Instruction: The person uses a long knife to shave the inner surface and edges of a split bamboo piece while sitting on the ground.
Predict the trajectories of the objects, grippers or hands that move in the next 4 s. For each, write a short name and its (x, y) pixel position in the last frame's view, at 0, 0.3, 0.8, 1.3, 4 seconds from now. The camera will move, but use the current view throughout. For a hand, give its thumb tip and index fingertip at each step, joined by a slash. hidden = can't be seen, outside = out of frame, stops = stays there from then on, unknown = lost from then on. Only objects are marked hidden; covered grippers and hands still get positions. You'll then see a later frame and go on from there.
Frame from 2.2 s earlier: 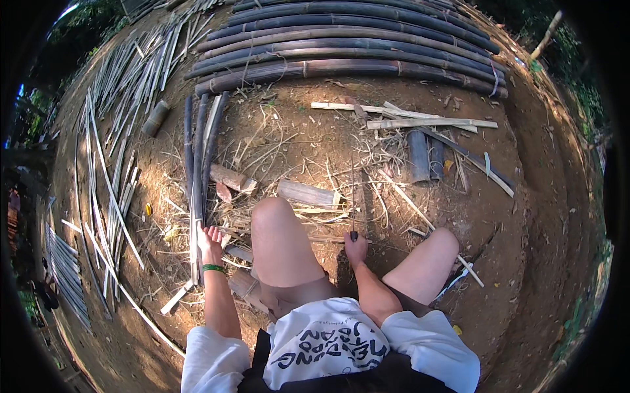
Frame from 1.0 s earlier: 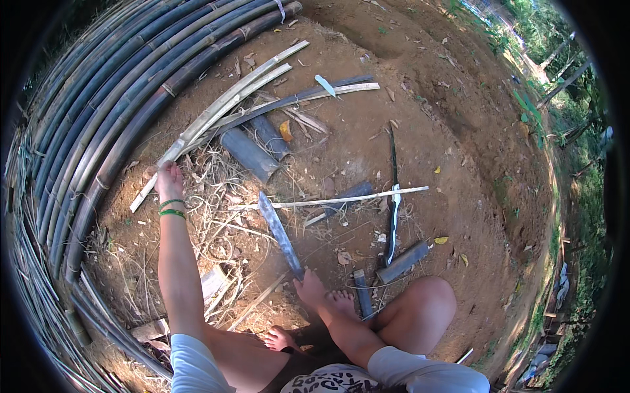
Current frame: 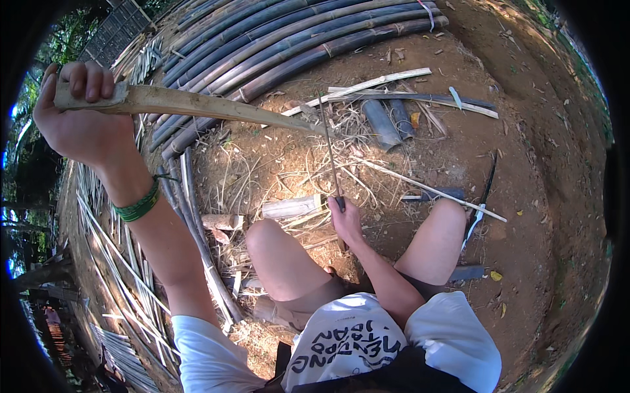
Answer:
long machete knife: (331, 157) (280, 123) (225, 128) (282, 117) (336, 175)
split bamboo slat, pale inside and dark outside: (212, 107) (225, 109) (214, 114) (234, 102) hidden
right hand: (330, 200)/(334, 210) (299, 190)/(301, 205) (283, 202)/(293, 208) (306, 191)/(310, 208) (338, 190)/(345, 210)

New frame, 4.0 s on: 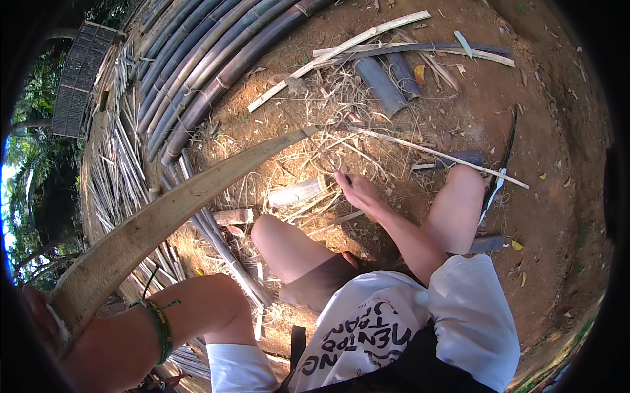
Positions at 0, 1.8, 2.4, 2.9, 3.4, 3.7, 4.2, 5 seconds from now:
long machete knife: (332, 159) (327, 156) (342, 150) (329, 146) (141, 182) (264, 134) (278, 139) (306, 142)
split bamboo slat, pale inside and dark outside: hidden hidden hidden (175, 186) (139, 213) (148, 213) (168, 198) (176, 173)
right hand: (336, 176)/(347, 195) (340, 173)/(351, 191) (350, 163)/(361, 183) (343, 158)/(353, 176) (241, 244)/(254, 245) (293, 195)/(302, 211) (302, 190)/(311, 206) (317, 164)/(325, 187)

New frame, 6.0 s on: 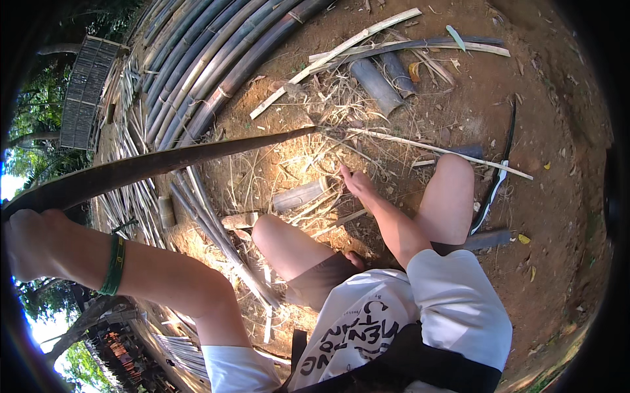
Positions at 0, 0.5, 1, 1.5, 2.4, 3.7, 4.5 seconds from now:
long machete knife: (330, 152) (329, 148) (245, 142) (304, 153) (292, 158) (300, 159) (309, 168)
split bamboo slat, pale inside and dark outside: (182, 157) (166, 154) (151, 183) (156, 192) (160, 192) (172, 189) (170, 184)
right hand: (339, 165)/(350, 186) (339, 163)/(349, 184) (291, 190)/(302, 204) (316, 178)/(327, 199) (311, 184)/(322, 202) (315, 187)/(322, 206) (319, 195)/(326, 211)

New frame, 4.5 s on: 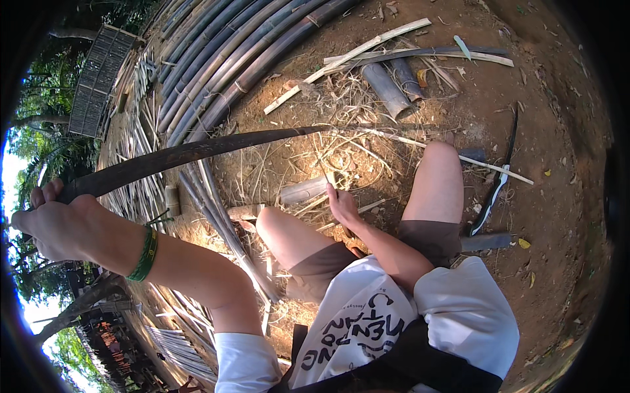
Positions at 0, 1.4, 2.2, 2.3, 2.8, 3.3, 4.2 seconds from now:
long machete knife: (320, 160) (118, 191) (175, 127) (137, 154) (245, 123) (298, 122) (313, 152)
split bamboo slat, pale inside and dark outside: (192, 151) (153, 171) (155, 147) (162, 148) (181, 140) (191, 148) (208, 166)
right hand: (328, 186)/(333, 204) (213, 249)/(246, 242) (255, 212)/(280, 213) (247, 219)/(273, 224) (289, 187)/(306, 203) (321, 160)/(331, 186) (333, 169)/(344, 189)

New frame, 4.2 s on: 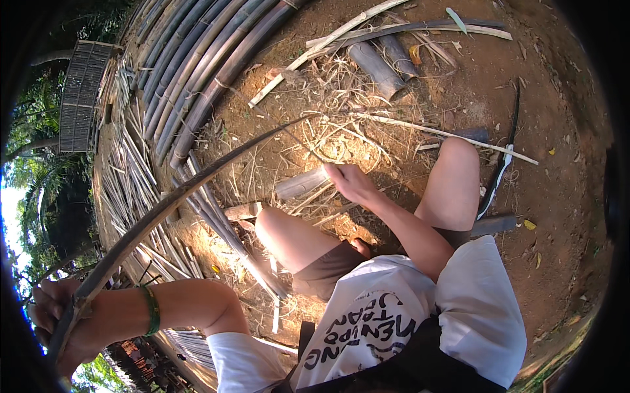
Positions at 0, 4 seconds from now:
long machete knife: (305, 146) (323, 127)
split bamboo slat, pale inside and dark outside: (187, 188) (116, 181)
right hand: (328, 164)/(342, 183) (334, 145)/(344, 128)

